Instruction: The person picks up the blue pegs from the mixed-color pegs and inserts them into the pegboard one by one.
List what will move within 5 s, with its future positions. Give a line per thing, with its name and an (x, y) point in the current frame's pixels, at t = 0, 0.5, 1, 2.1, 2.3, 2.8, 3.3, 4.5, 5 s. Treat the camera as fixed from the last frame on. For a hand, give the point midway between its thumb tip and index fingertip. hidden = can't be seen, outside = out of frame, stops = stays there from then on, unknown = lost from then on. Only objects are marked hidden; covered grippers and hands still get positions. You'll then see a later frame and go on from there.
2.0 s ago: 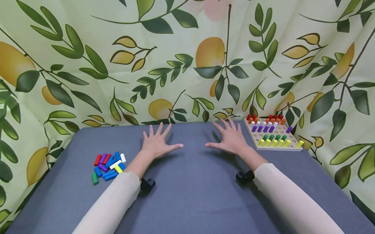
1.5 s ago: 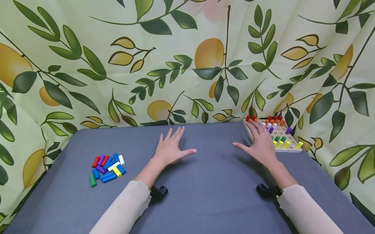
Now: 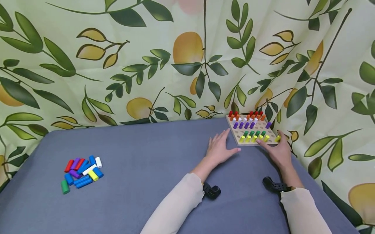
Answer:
wooden pegboard with colored pegs: (253, 129) (249, 130) (249, 130) (239, 134) (237, 134) (229, 135) (222, 136) (192, 138) (181, 139)
left hand: (238, 139) (241, 140) (239, 142) (226, 146) (224, 147) (216, 147) (207, 149) (176, 153) (164, 155)
right hand: (274, 135) (271, 138) (269, 145) (261, 145) (260, 146) (254, 146) (246, 148) (215, 149) (203, 151)

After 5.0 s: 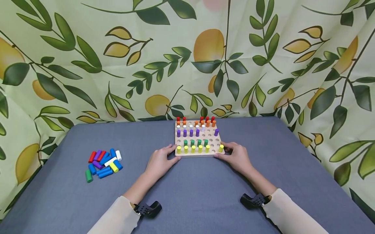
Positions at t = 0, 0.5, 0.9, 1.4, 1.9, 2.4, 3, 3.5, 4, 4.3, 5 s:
wooden pegboard with colored pegs: (198, 137) (189, 137) stops
left hand: (180, 152) (171, 153) (171, 153) (170, 153) (170, 152) (170, 152) (139, 149) (122, 162) (126, 168) (124, 165) (129, 162)
right hand: (220, 150) (211, 149) stops

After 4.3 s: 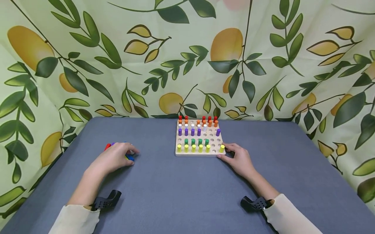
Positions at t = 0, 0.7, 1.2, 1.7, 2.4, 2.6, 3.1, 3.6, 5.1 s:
blue peg: (131, 157) (136, 155) (142, 155) (143, 153) (146, 154) (147, 149) (156, 138) (170, 130) (180, 134)
left hand: (136, 160) (141, 156) (146, 156) (147, 152) (147, 157) (148, 153) (159, 141) (174, 131) (183, 133)

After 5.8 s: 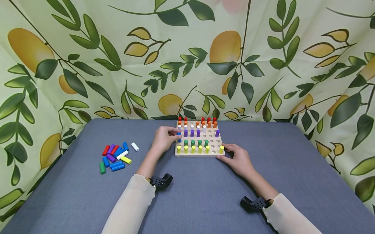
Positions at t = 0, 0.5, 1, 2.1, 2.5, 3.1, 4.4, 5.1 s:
blue peg: (118, 168) (118, 168) (118, 168) (118, 168) (118, 168) (118, 168) (122, 170) (130, 168)
left hand: (182, 135) (182, 136) (182, 138) (165, 144) (141, 152) (122, 162) (124, 170) (131, 170)

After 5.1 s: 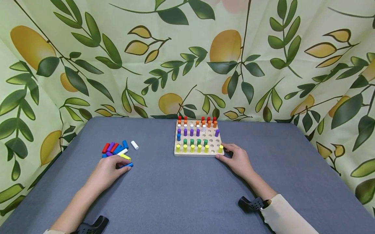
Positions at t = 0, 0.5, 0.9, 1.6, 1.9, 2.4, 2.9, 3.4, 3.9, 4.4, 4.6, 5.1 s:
blue peg: (128, 166) (141, 160) (155, 153) (171, 142) (173, 139) (173, 139) (172, 137) (171, 133) (174, 126) (178, 126) (180, 128) (183, 133)
left hand: (131, 168) (144, 161) (157, 153) (172, 143) (174, 140) (175, 138) (174, 138) (174, 133) (177, 126) (182, 125) (184, 126) (187, 130)

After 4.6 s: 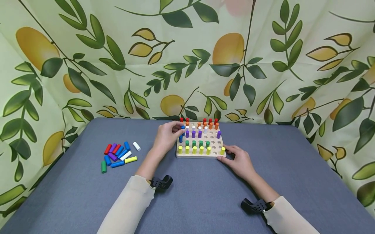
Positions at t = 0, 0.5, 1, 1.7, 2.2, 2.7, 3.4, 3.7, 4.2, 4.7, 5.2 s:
blue peg: (183, 129) (186, 134) (186, 134) (186, 135) stops
left hand: (186, 128) (189, 132) (189, 133) (189, 135) (189, 135) (189, 136) (189, 136) (189, 137) (189, 138) (184, 138) (168, 142)

